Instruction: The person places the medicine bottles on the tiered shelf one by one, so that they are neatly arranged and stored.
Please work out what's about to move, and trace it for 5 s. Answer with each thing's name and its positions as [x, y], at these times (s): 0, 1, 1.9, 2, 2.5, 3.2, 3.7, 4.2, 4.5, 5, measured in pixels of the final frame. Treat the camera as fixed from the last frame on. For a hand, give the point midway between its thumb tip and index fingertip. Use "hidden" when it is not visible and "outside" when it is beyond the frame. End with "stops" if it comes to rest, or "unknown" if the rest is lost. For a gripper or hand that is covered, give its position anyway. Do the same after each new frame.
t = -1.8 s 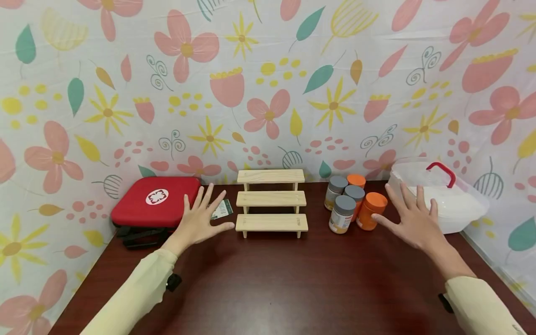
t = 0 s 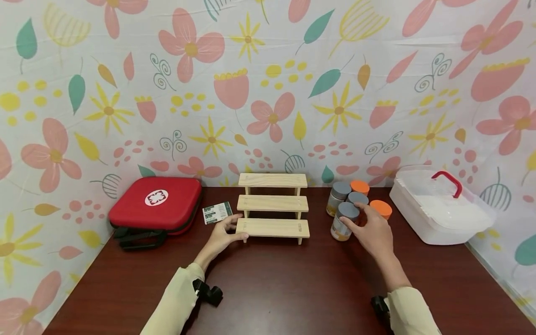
clear bottle with gray cap and white-orange label: [344, 221] [343, 221] [339, 216] [338, 213] [326, 202] [303, 176] [279, 162] [262, 163] stops
right hand: [357, 211] [357, 210] [352, 204] [351, 201] [339, 189] [315, 161] [288, 147] [271, 148] [268, 151] [267, 152]

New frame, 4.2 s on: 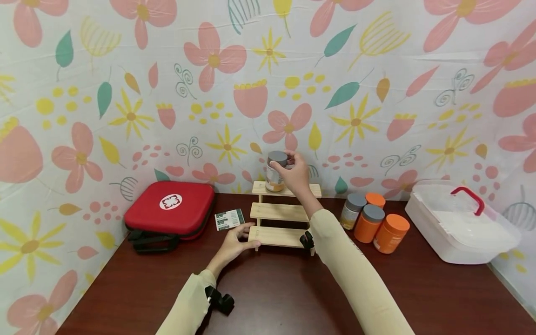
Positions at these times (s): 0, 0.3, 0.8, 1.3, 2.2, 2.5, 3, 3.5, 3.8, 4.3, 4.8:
right hand: [286, 157] [283, 160] [282, 160] [289, 158] [344, 179] [372, 191] [420, 194] [423, 202] [416, 210] [404, 219] [404, 222]

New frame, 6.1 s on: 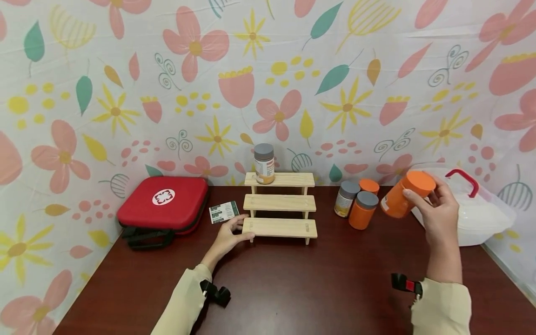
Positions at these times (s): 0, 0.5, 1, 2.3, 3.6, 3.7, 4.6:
orange bottle with orange cap: [407, 194] [351, 180] [310, 162] [298, 164] stops
right hand: [421, 181] [361, 165] [318, 147] [314, 151] [381, 199] stops

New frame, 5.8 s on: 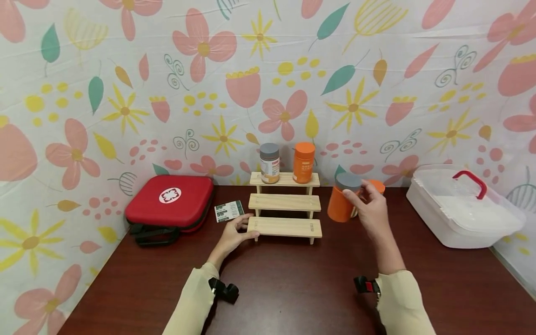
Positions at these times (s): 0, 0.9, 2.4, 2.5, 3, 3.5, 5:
orange bottle with gray cap: [343, 197] [276, 190] [272, 189] stops
right hand: [355, 185] [285, 179] [283, 177] [285, 178] [308, 179] [351, 179] [365, 188]

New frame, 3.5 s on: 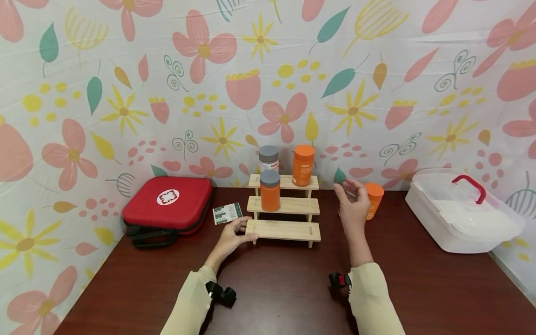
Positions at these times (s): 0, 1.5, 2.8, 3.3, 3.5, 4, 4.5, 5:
right hand: [351, 182] [364, 191] [365, 195] [365, 196] [365, 196] [365, 195] [365, 194] [365, 188]

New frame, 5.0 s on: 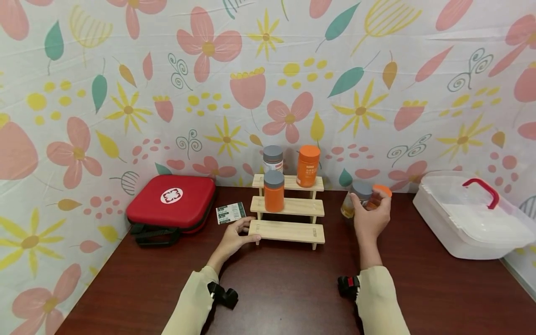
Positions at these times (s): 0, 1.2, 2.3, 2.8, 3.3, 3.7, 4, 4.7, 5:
clear bottle with gray cap and white-yellow label: [356, 199] [341, 191] [313, 196] [309, 194] stops
right hand: [372, 190] [359, 181] [328, 186] [323, 183] [321, 181] [321, 180] [321, 180] [343, 176] [361, 176]

